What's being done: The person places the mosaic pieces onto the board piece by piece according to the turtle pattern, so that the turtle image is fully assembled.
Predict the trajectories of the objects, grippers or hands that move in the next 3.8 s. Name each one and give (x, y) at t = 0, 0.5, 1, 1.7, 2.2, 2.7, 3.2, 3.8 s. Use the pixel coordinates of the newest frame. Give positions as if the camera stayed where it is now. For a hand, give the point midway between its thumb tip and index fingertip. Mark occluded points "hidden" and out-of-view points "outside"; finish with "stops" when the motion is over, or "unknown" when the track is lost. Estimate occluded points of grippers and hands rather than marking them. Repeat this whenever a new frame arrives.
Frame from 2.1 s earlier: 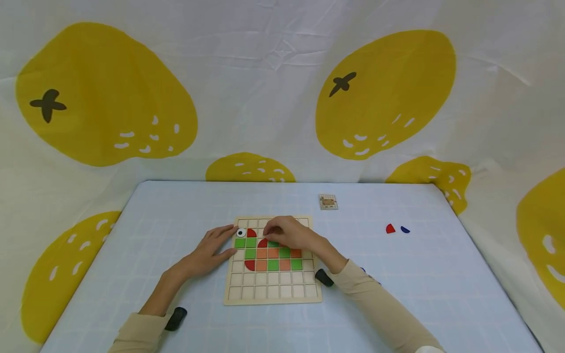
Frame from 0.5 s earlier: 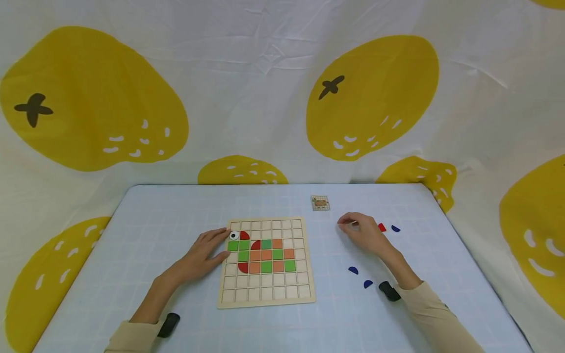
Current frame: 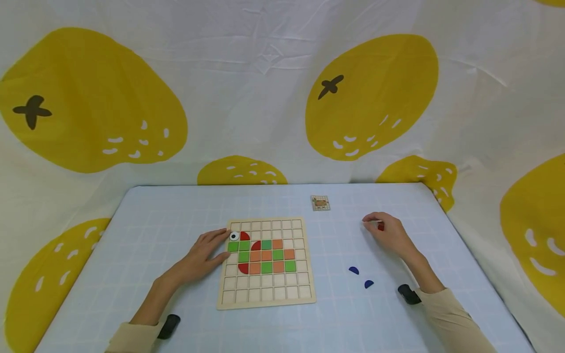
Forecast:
red quarter-circle mosaic piece: (381, 227) (381, 227) (380, 228) (364, 226) (348, 224) (328, 223) (305, 226) (289, 239)
right hand: (366, 225) (376, 229) (376, 232) (364, 230) (347, 227) (325, 227) (303, 229) (285, 238)

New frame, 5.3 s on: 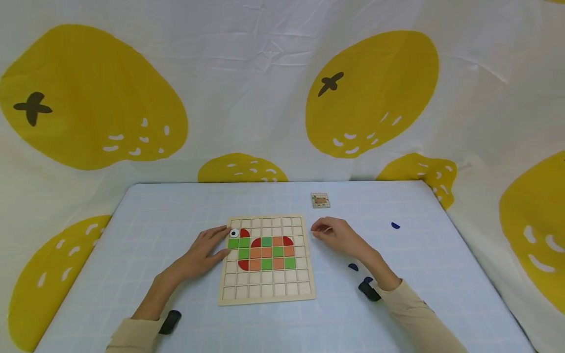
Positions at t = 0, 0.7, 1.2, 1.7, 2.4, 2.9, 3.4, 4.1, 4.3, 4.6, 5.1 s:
blue semicircle mosaic piece: (353, 267) (353, 267) (353, 267) (351, 266) (341, 258) (322, 246) (305, 247) (298, 247) stops
right hand: (312, 236) (340, 250) (350, 269) (351, 272) (341, 264) (321, 252) (303, 252) (297, 252) (298, 252) (298, 253) (310, 251)

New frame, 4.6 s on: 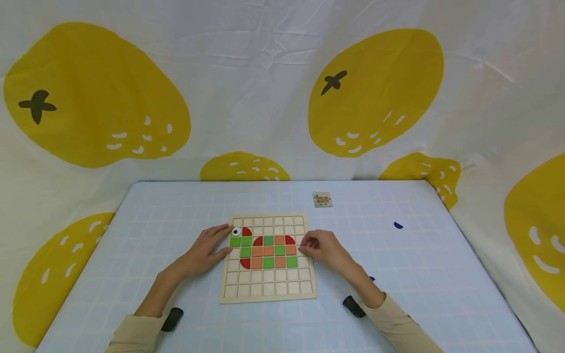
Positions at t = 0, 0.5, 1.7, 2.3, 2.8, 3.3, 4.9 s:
blue semicircle mosaic piece: (373, 278) hidden hidden (369, 282) (367, 281) (360, 274) (289, 267)
right hand: (300, 252) (312, 251) (360, 277) (368, 287) (367, 286) (360, 279) (289, 272)

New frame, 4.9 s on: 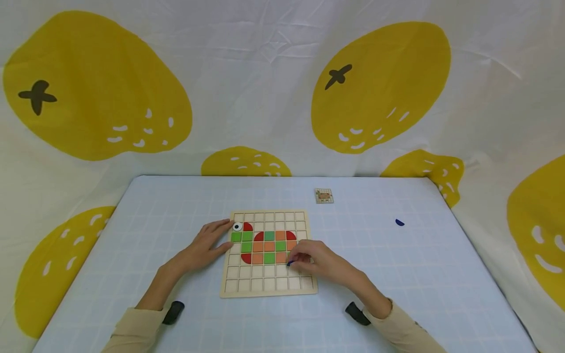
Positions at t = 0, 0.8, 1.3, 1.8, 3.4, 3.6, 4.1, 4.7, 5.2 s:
blue semicircle mosaic piece: (290, 263) (281, 270) stops
right hand: (290, 268) (279, 276) (276, 276) (289, 264) (363, 232) (372, 228) (393, 222) (398, 228) (397, 227)

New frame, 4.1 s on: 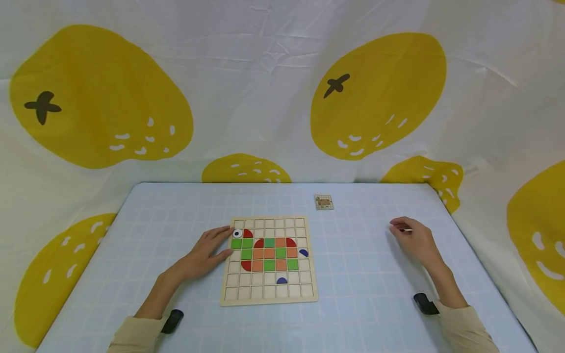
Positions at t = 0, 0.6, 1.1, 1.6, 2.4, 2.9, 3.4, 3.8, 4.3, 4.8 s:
blue semicircle mosaic piece: (398, 230) (397, 230) (397, 229) (389, 229) (364, 227) (341, 225) (315, 228) (296, 235) (273, 251) (260, 266)
right hand: (393, 227) (398, 233) (397, 233) (392, 233) (366, 229) (342, 229) (314, 232) (296, 238) (274, 255) (260, 270)

